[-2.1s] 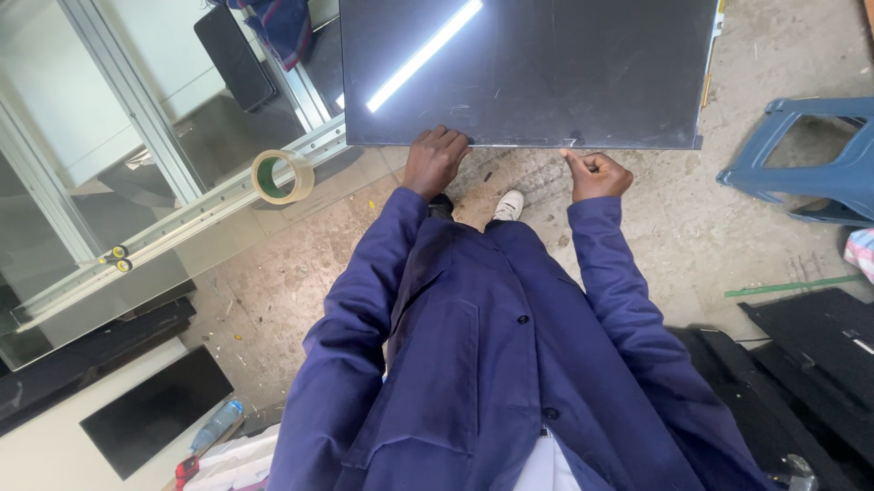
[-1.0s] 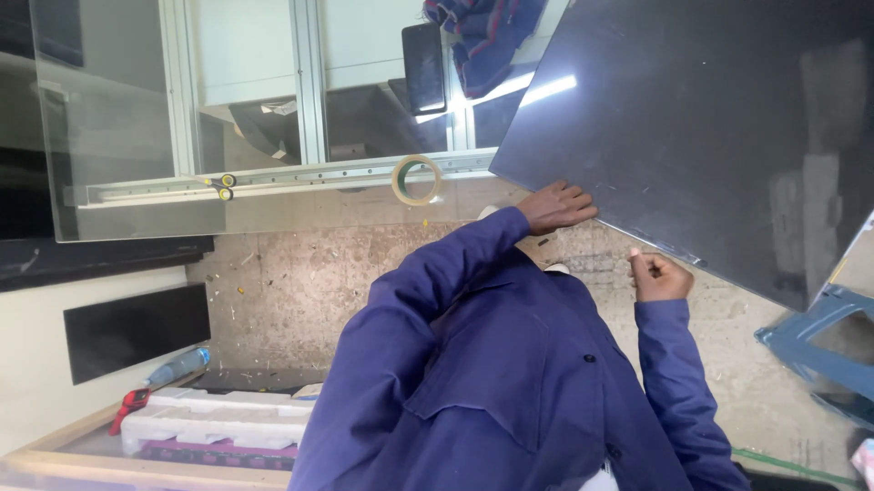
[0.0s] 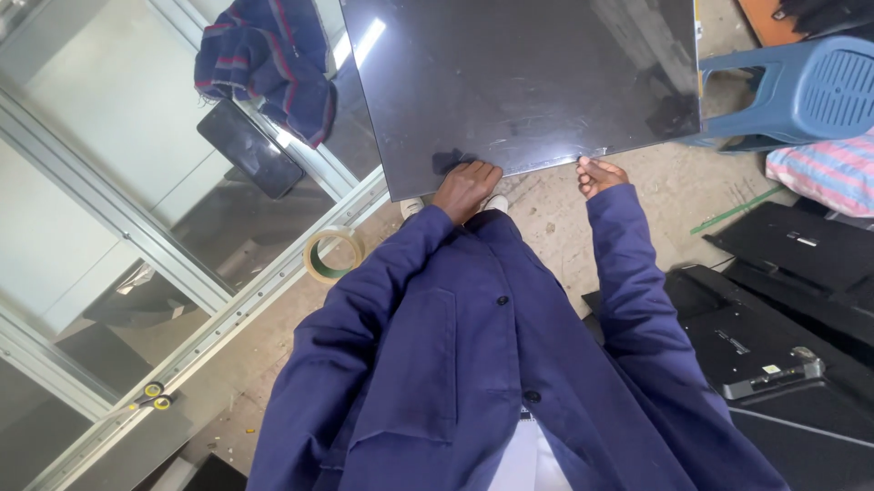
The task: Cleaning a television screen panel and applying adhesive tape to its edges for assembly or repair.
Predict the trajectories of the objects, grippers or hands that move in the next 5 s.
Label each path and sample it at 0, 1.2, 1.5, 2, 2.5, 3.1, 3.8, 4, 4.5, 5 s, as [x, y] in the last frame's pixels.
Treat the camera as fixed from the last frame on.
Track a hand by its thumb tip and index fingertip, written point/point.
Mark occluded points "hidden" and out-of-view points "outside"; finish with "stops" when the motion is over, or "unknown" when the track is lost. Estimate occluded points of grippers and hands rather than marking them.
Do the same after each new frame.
roll of clear packing tape: [333, 254] [333, 254] [333, 254] [342, 245] [344, 247] [454, 230] [503, 229] [506, 228] [511, 223] [525, 218]
left hand: [480, 185]/[496, 177] [485, 184]/[492, 177] [436, 195]/[430, 193] [339, 253]/[306, 251] [330, 248]/[317, 251] [414, 234]/[406, 218] [511, 273]/[497, 252] [516, 270]/[500, 245] [514, 264]/[510, 248] [519, 251]/[506, 238]
right hand: [581, 159]/[578, 162] [611, 150]/[601, 156] [647, 154]/[653, 155] unknown

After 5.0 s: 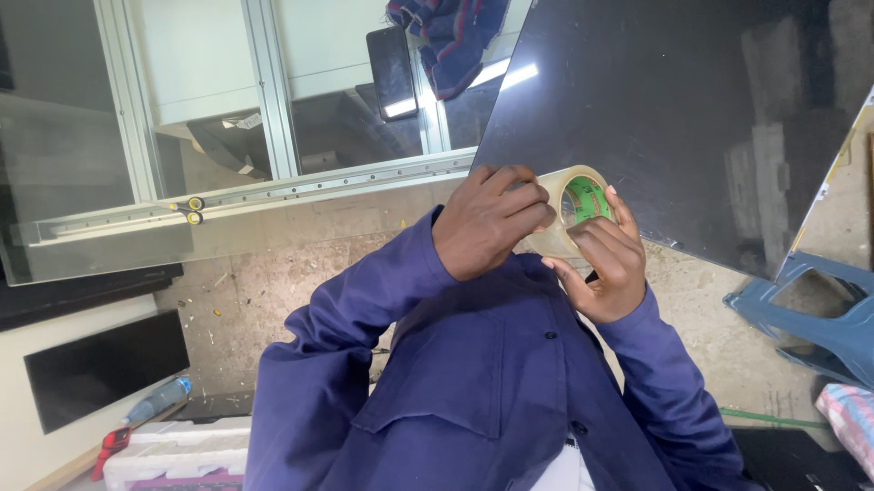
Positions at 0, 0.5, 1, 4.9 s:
roll of clear packing tape: [569, 210] [630, 214] [628, 235] hidden
left hand: [550, 225]/[545, 217] [571, 240]/[564, 239] [591, 241]/[580, 228] [49, 184]/outside
right hand: [542, 256]/[565, 245] [592, 259]/[614, 244] [600, 275]/[620, 258] unknown

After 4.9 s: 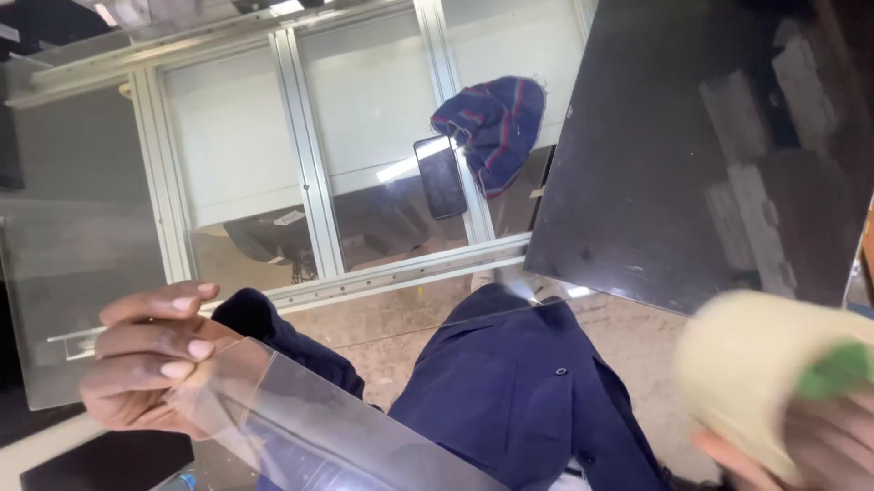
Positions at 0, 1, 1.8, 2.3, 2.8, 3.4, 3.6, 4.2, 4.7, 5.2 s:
strip of clear tape: [335, 430] outside outside outside outside outside outside outside outside [704, 17]
left hand: [226, 402]/[182, 366] [621, 405]/[594, 386] outside outside outside outside outside outside outside [680, 88]/[688, 90]

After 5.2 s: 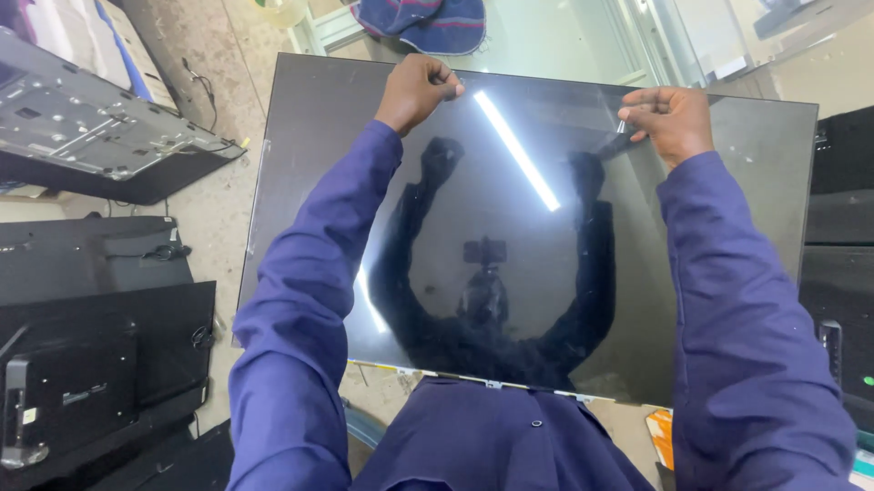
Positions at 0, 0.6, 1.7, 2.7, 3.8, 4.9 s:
strip of clear tape: [541, 104] [534, 75] [525, 71] stops
left hand: [458, 91]/[455, 97] [465, 67]/[463, 64] [460, 65]/[457, 59] [460, 66]/[451, 53] [461, 67]/[446, 43] [462, 68]/[445, 37]
right hand: [618, 111]/[623, 107] [599, 75]/[603, 76] [591, 73]/[594, 68] stops

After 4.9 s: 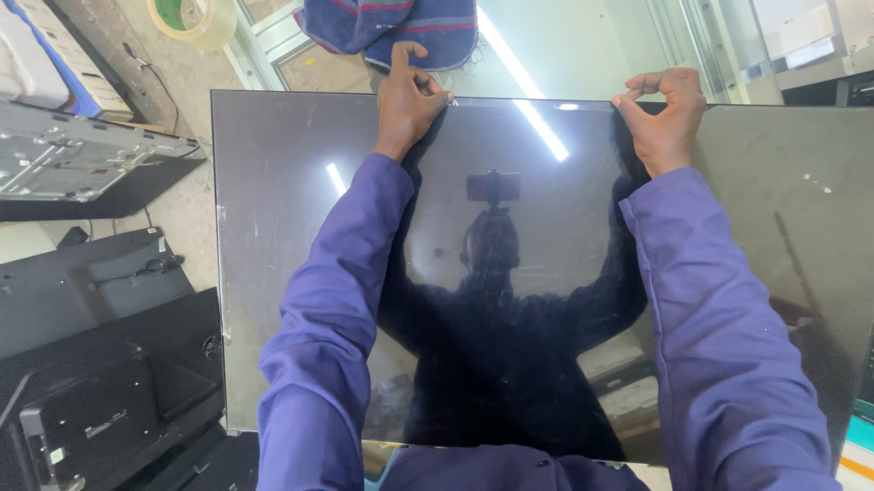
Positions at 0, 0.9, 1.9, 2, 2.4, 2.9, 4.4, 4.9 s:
left hand: [451, 97]/[425, 60] [443, 97]/[419, 59] [419, 90]/[417, 65] stops
right hand: [619, 97]/[628, 87] [622, 98]/[651, 73] [513, 131]/[506, 106] [536, 132]/[527, 109] [609, 132]/[596, 108] [639, 116]/[648, 95] [598, 128]/[586, 112] [631, 128]/[622, 108]

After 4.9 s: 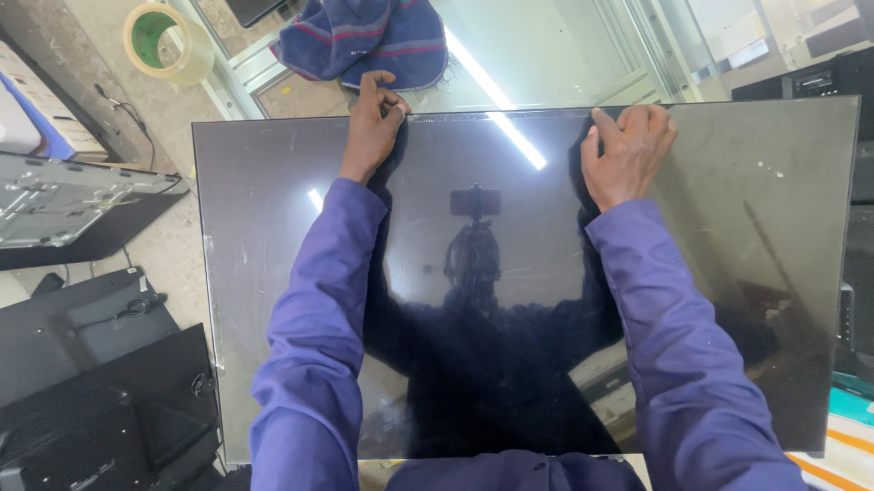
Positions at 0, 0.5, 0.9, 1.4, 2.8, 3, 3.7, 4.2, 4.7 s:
strip of clear tape: [500, 112] [491, 114] [461, 116] [486, 115] [510, 106] [508, 106] [508, 114] [523, 114] [533, 113]
left hand: [399, 108]/[393, 87] [396, 107]/[392, 85] [391, 107]/[392, 92] [390, 108]/[388, 83] [433, 98]/[424, 109] [432, 101]/[427, 107] [425, 113]/[417, 105] [507, 106]/[511, 108] [522, 108]/[517, 115]
right hand: [596, 130]/[586, 113] [580, 137]/[570, 117] [468, 141]/[465, 127] [425, 143]/[420, 127] [585, 90]/[594, 97] [584, 89]/[593, 98] [584, 103]/[613, 97] [582, 104]/[602, 102] [584, 105]/[611, 102]

